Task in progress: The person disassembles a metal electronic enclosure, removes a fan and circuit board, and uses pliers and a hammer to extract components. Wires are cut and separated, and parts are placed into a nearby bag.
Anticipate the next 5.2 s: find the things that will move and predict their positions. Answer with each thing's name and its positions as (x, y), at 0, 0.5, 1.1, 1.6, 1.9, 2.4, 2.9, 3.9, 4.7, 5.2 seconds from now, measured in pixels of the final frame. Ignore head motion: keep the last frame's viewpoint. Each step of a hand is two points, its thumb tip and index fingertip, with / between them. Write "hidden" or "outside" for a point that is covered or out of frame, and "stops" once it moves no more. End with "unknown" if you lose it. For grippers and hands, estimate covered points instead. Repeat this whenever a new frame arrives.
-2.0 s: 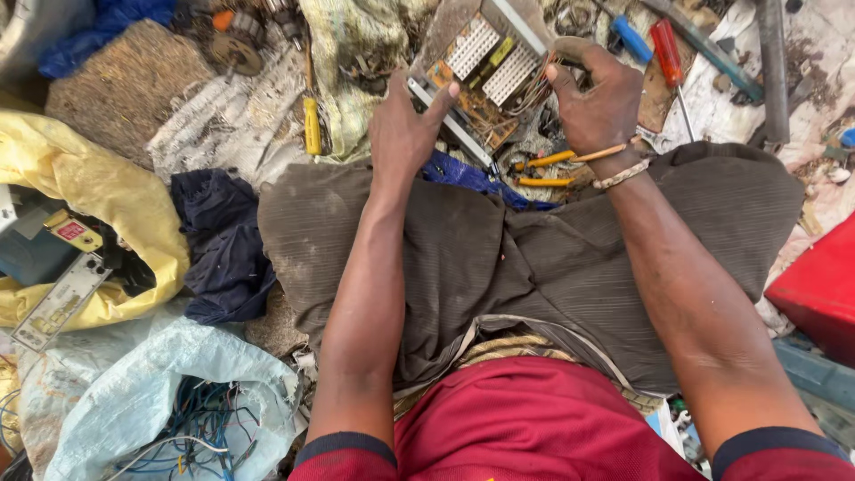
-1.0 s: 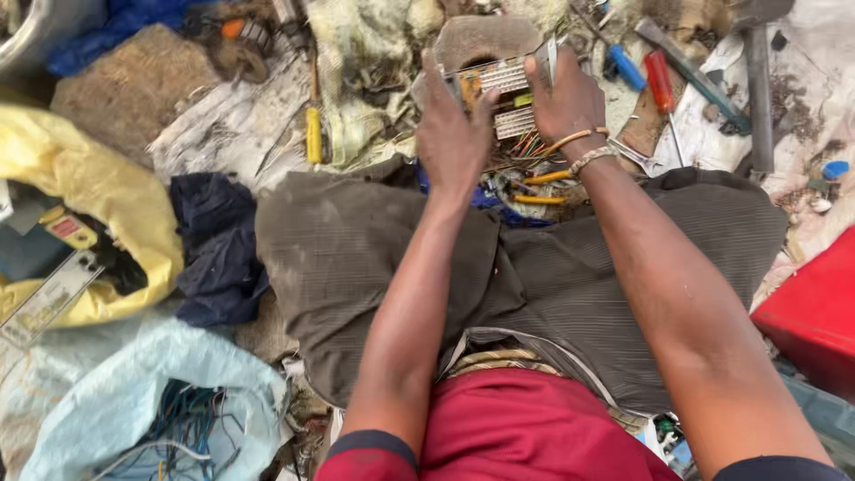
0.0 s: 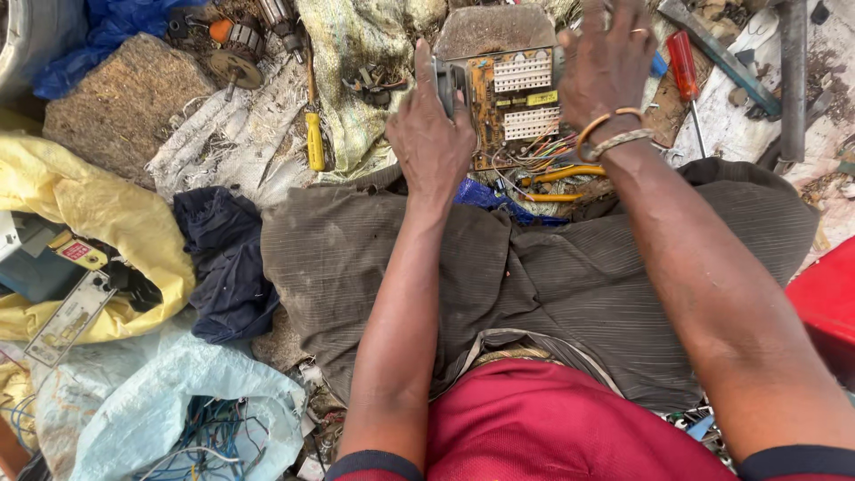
metal electronic enclosure with fan and circuit board: (513, 102) (507, 103) (521, 106) (524, 100) (528, 112) (532, 104) (535, 105) (560, 84) (555, 114) (549, 92)
red-handled screwdriver: (688, 88) (688, 88) (668, 74) (801, 103) (720, 196) (533, 273) (522, 262) (628, 172) (635, 143) (566, 228)
left hand: (455, 104)/(418, 52) (416, 71)/(366, 62) (442, 132)/(399, 87) (428, 134)/(449, 119) (492, 144)/(494, 112) (517, 162)/(517, 149) (520, 156)/(519, 142) (478, 51)/(454, 46) (535, 117)/(539, 101) (558, 137)/(550, 130)
right hand: (571, 40)/outside (587, 47)/(619, 1) (647, 80)/(696, 48) (777, 75)/(824, 51) (758, 159)/(815, 135) (578, 191)/(627, 173) (574, 182)/(614, 170) (659, 173)/(673, 149) (661, 135)/(706, 120) (619, 124)/(643, 125)

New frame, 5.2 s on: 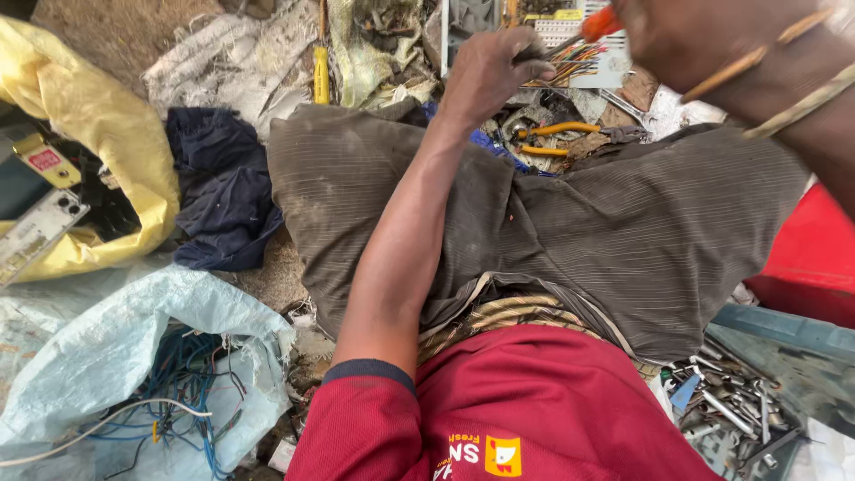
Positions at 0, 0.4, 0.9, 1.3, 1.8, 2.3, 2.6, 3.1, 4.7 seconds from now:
metal electronic enclosure with fan and circuit board: (541, 24) (535, 8) (519, 33) (518, 36) (515, 39) (532, 43) stops
red-handled screwdriver: (596, 25) (583, 22) (576, 20) (567, 20) (569, 19) (624, 104) (600, 189) (628, 208) (608, 202)
left hand: (550, 68)/(541, 63) (545, 65)/(523, 49) (476, 73)/(488, 79) (482, 82)/(489, 80) (481, 83)/(484, 84) (483, 82)/(481, 93) (477, 84)/(478, 88) (476, 78)/(484, 76) (387, 72)/(358, 48)
right hand: (618, 4)/(637, 9) (536, 43)/(552, 24) (530, 43)/(543, 27) (533, 46)/(539, 15) (530, 47)/(541, 32) (616, 40)/(616, 41) (565, 127)/(545, 112) (631, 135)/(622, 125) (610, 131)/(613, 108)

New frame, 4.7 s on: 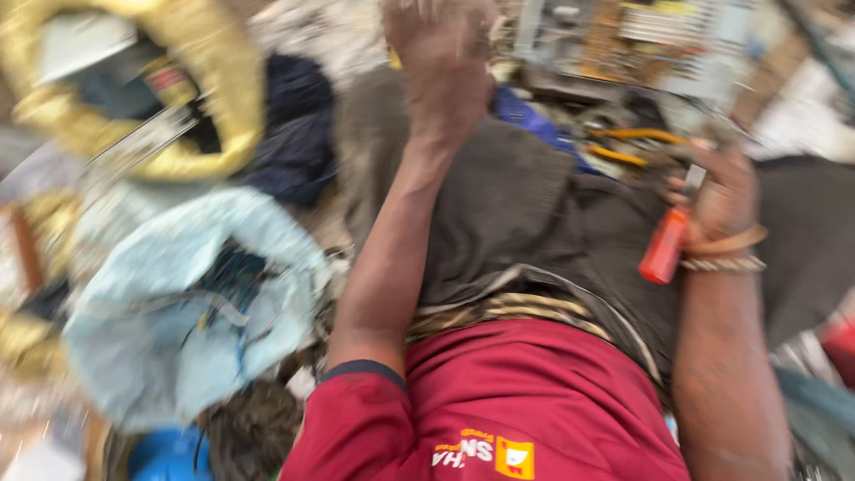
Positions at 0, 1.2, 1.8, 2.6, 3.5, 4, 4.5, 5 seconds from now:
metal electronic enclosure with fan and circuit board: (633, 37) (594, 26) (627, 37) (622, 40) (592, 13) (597, 22) (614, 38) (607, 35)
red-handled screwdriver: (675, 224) (817, 187) (696, 58) (705, 54) (747, 105) (698, 50) (754, 67) (719, 54)
left hand: (461, 43)/(436, 15) outside (609, 83)/(623, 73) (615, 87)/(624, 76) (630, 90)/(637, 80) (632, 90)/(630, 71) (649, 107)/(651, 91) (641, 110)/(645, 90)
right hand: (697, 146)/(708, 122) (802, 206)/(814, 182) (700, 71)/(708, 46) (711, 74)/(702, 52) (803, 144)/(747, 103) (790, 46)/(757, 13) (787, 93)/(784, 67) (781, 50)/(780, 27)

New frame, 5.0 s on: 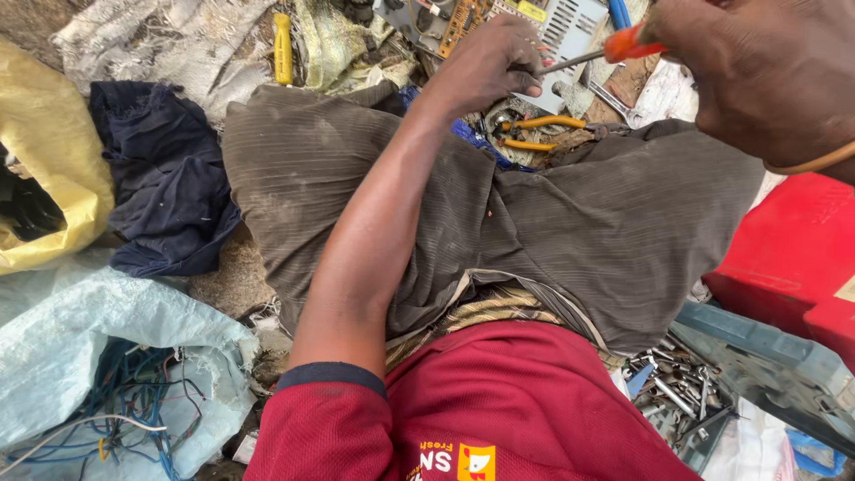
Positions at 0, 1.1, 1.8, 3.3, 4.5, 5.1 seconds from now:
metal electronic enclosure with fan and circuit board: (497, 19) (529, 41) (523, 34) (537, 42) (487, 47) (499, 35)
red-handled screwdriver: (620, 48) (629, 56) (644, 69) (636, 60) hidden (615, 70)
left hand: (543, 94)/(542, 74) (539, 89)/(535, 73) (541, 92)/(540, 75) (533, 89)/(536, 71) (577, 181)/(556, 190) (546, 89)/(546, 77)
right hand: (674, 43)/(670, 21) (652, 68)/(634, 60) (675, 86)/(645, 65) (679, 102)/(667, 65) unknown

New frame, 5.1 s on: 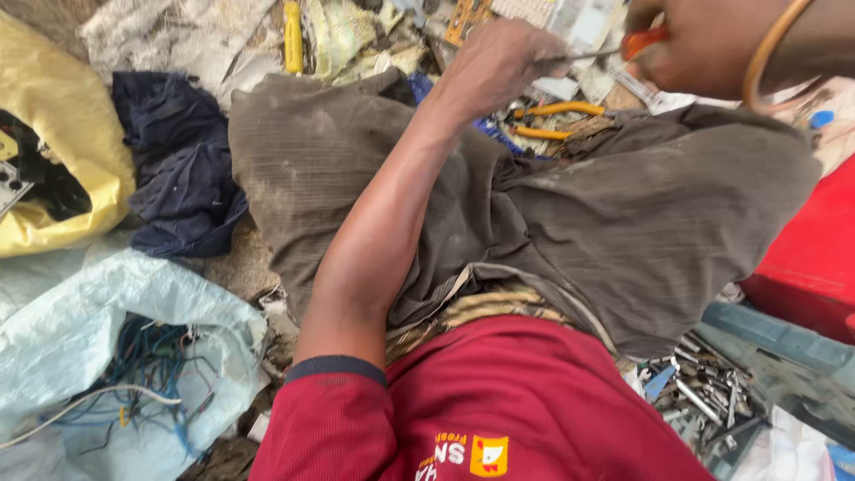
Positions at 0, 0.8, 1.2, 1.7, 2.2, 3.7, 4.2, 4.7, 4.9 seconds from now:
metal electronic enclosure with fan and circuit board: (514, 16) (510, 2) (507, 1) (514, 11) (546, 41) (555, 29) (540, 2) (543, 4) outside
red-handled screwdriver: (636, 47) (629, 41) (605, 48) hidden hidden (598, 39) (653, 2) (643, 3) (638, 4)
left hand: (562, 70)/(561, 57) (561, 67)/(562, 55) (557, 71)/(558, 56) (550, 75)/(549, 55) (550, 69)/(550, 50) (525, 55)/outside (582, 48)/(590, 33) (572, 52)/(570, 40) (542, 77)/(526, 61)
right hand: (637, 73)/(635, 43) (673, 59)/(652, 10) (676, 53)/(647, 15) unknown

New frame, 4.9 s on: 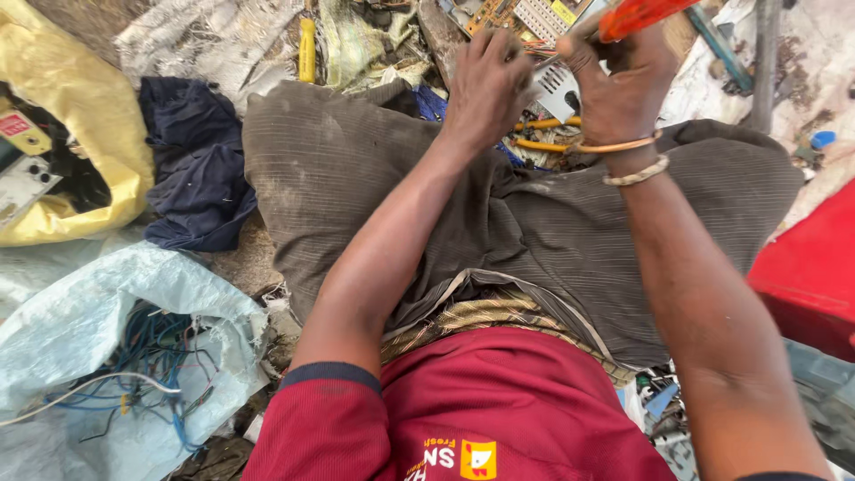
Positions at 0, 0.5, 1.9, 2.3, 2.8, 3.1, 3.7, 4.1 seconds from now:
metal electronic enclosure with fan and circuit board: (524, 19) (521, 21) (525, 23) (536, 16) (507, 17) (482, 14) (488, 28) (480, 36)
red-handled screwdriver: (620, 23) (631, 41) (634, 77) (770, 106) (771, 95) (746, 98) (701, 46) (679, 55)
left hand: (538, 93)/(522, 78) (521, 89)/(505, 79) (452, 104)/(420, 65) (534, 72)/outside (489, 56)/outside (444, 44)/outside (515, 48)/(550, 34) (525, 66)/(550, 74)
right hand: (554, 37)/(581, 25) (566, 49)/(581, 38) (662, 88)/(673, 77) (721, 95)/(735, 88) (724, 86)/(730, 79) (691, 77)/(700, 73) (626, 39)/(640, 36) (610, 53)/(622, 48)

